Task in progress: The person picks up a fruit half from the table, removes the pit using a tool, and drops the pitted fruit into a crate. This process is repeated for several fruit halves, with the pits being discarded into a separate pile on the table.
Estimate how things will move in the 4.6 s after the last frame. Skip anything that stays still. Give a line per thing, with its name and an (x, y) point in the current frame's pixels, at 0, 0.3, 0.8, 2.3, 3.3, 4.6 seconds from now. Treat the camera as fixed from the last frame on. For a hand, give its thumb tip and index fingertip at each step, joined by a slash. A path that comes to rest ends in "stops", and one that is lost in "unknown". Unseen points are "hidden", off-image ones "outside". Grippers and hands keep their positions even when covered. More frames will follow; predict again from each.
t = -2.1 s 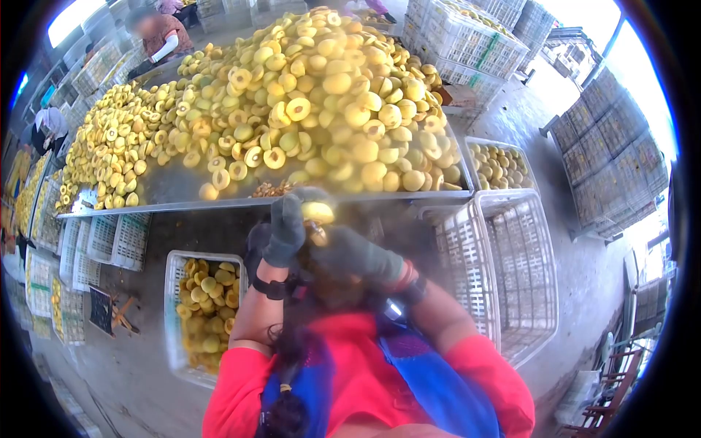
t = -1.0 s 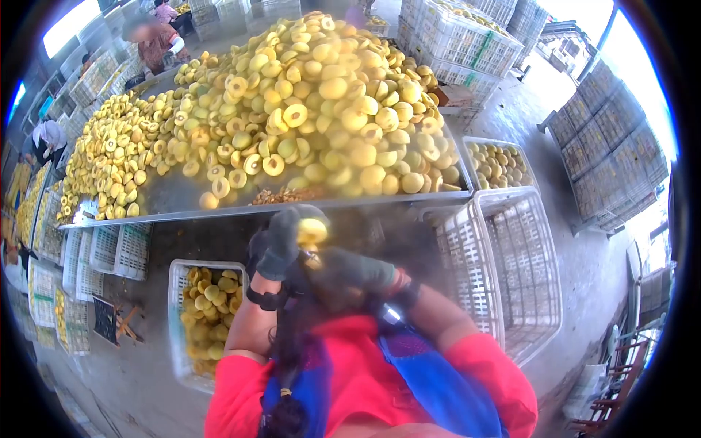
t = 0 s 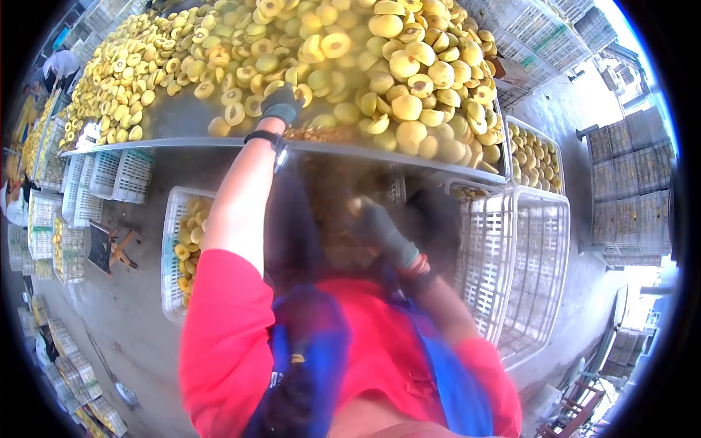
pitting knife with wooden handle: (356, 206) (363, 196) (354, 168) (357, 196) (343, 211) hidden
yellow peach half: (302, 95) (310, 98) (332, 147) (356, 184) (346, 180) hidden
left hand: (303, 100)/(288, 89) (311, 105)/(298, 87) (324, 135)/(325, 116) (347, 177)/(352, 151) (333, 173)/(335, 159) unknown
right hand: (348, 214)/(353, 213) (356, 205)/(362, 204) (338, 180)/(347, 169) (348, 213)/(348, 216) (330, 231)/(330, 232) unknown

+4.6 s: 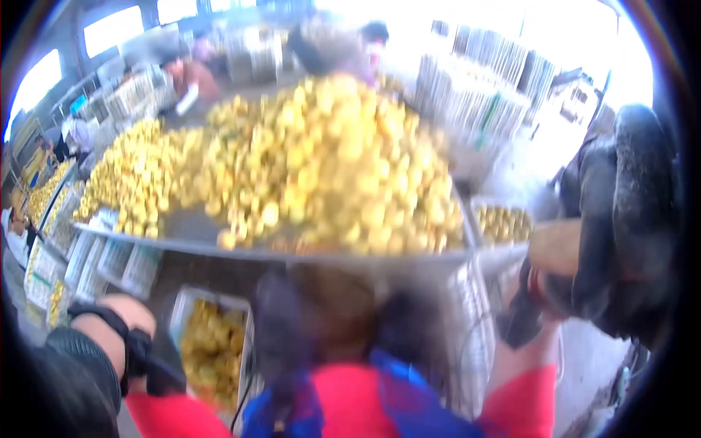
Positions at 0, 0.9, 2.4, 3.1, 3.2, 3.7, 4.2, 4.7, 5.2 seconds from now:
pitting knife with wooden handle: (556, 247) hidden (388, 253) (341, 260) (342, 261) (337, 270) (335, 276) (327, 290) (324, 292)
yellow peach half: (312, 172) (312, 172) (315, 191) (324, 239) (326, 240) (329, 248) (334, 256) (260, 261) hidden
left hand: (184, 414)/(184, 315) (172, 391)/(187, 347) (318, 191)/(309, 184) (319, 240)/(316, 228) (323, 244)/(317, 229) (328, 255)/(321, 236) (328, 259)/(327, 244) (246, 259)/(252, 251) (241, 259)/(228, 250)
right hand: (519, 177)/(511, 156) (481, 184)/(479, 166) (375, 257)/(374, 254) (335, 271)/(339, 258) (334, 269)/(339, 260) (329, 277)/(326, 273) (332, 283)/(322, 279) (327, 308)/(328, 308) (323, 311)/(324, 305)

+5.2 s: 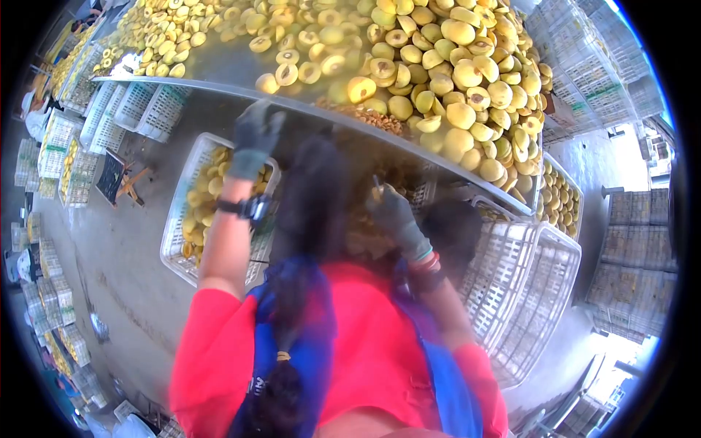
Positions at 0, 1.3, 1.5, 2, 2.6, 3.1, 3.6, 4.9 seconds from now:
pitting knife with wooden handle: (378, 191) (435, 175) (437, 170) (405, 178) (403, 174) (404, 176) (399, 174) (386, 198)
orange-yellow peach half: (360, 89) (399, 154) (393, 149) (402, 153) (400, 154) (401, 154) (403, 155) (405, 182)
left hand: (281, 117)/(267, 102) (396, 167)/(391, 134) (401, 163)/(387, 118) (392, 158)/(381, 132) (394, 177)/(384, 130) (396, 176)/(392, 135) (392, 171)/(397, 140) (387, 158)/(412, 162)
right hand: (369, 215)/(373, 207) (411, 177)/(420, 175) (414, 177)/(423, 171) (387, 189)/(396, 184) (383, 182)/(387, 174) (390, 185)/(384, 169) (384, 185)/(380, 173) (380, 205)/(365, 202)

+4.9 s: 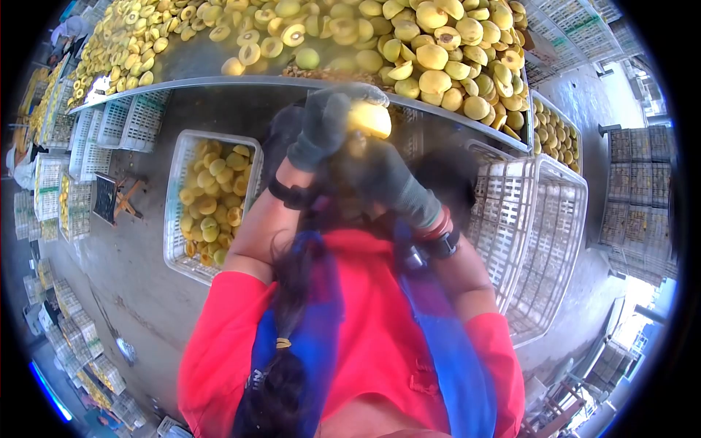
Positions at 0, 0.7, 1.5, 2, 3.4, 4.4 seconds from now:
pitting knife with wooden handle: (357, 143) (364, 134) (354, 147) (372, 138) (373, 124) (365, 119)
orange-yellow peach half: (369, 118) (329, 95) hidden hidden hidden hidden
yellow peach half: (294, 35) (294, 35) (294, 35) (287, 27) (356, 92) (354, 93)
left hand: (341, 96)/(376, 100) (288, 62)/(333, 66) (195, 204)/(186, 206) (297, 33)/(282, 22) (354, 96)/(351, 74) (348, 103)/(354, 82)
right hand: (351, 150)/(337, 152) (350, 156)/(349, 149) (344, 162)/(345, 160) (370, 150)/(369, 151) (362, 142)/(368, 133) (347, 138)/(349, 128)

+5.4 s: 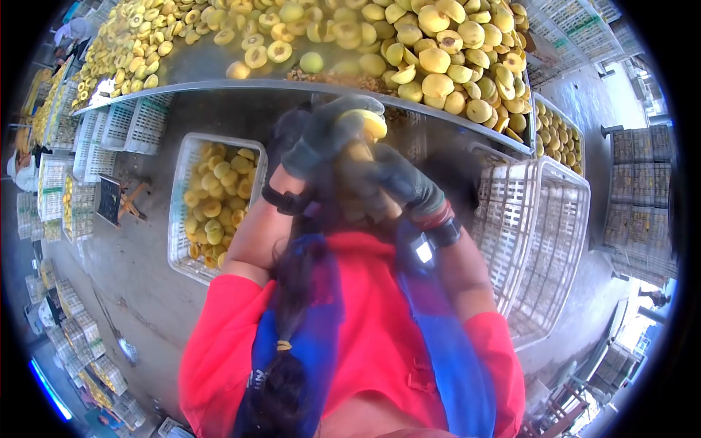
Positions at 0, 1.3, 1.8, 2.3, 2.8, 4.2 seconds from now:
pitting knife with wooden handle: (359, 152) (383, 146) (389, 113) (383, 124) (368, 134) (378, 148)
yellow peach half: hidden (349, 35) (366, 68) (371, 99) (369, 109) (264, 127)
left hand: (364, 118)/(374, 108) (354, 37)/(340, 30) (369, 68)/(369, 56) (356, 102)/(365, 87) (349, 104)/(366, 86) (249, 118)/(260, 113)
right hand: (356, 169)/(348, 160) (377, 150)/(376, 149) (375, 121)/(388, 115) (366, 134)/(369, 129) (358, 149)/(351, 139) (367, 163)/(367, 162)

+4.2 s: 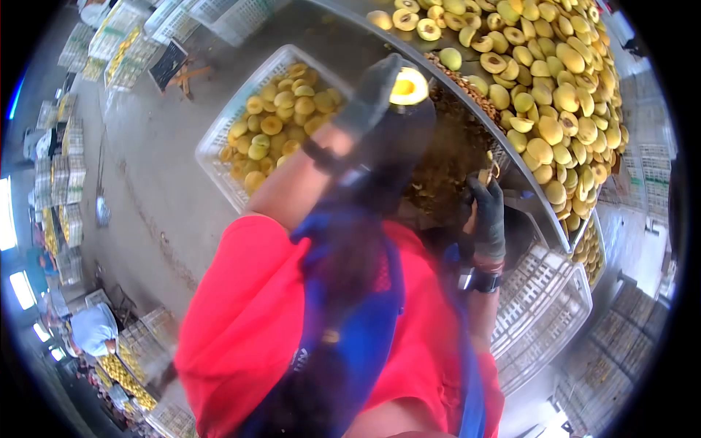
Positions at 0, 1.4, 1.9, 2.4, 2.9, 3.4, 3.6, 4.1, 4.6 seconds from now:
pitting knife with wooden handle: (487, 173) (497, 171) (495, 153) (494, 165) (522, 169) (485, 158) (484, 157) (487, 161) (471, 163)
greenish-yellow peach half: (450, 59) (464, 53) (494, 119) (516, 148) (514, 142) (508, 139) (511, 137) (512, 143) (500, 149)
left hand: (403, 69)/(409, 72) (475, 52)/(467, 43) (485, 83)/(499, 103) (507, 131)/(515, 130) (504, 134)/(513, 107) (500, 132)/(502, 119) (500, 138)/(508, 125) (500, 148)/(514, 133) (494, 139)/(502, 135)
right hand: (472, 179)/(471, 178) (482, 176)/(487, 171) (479, 156)/(492, 158) (474, 168)/(487, 162) (502, 167)/(510, 153) (471, 159)/(477, 155) (469, 155)/(471, 149) (471, 165)/(467, 148) (459, 174)/(453, 165)

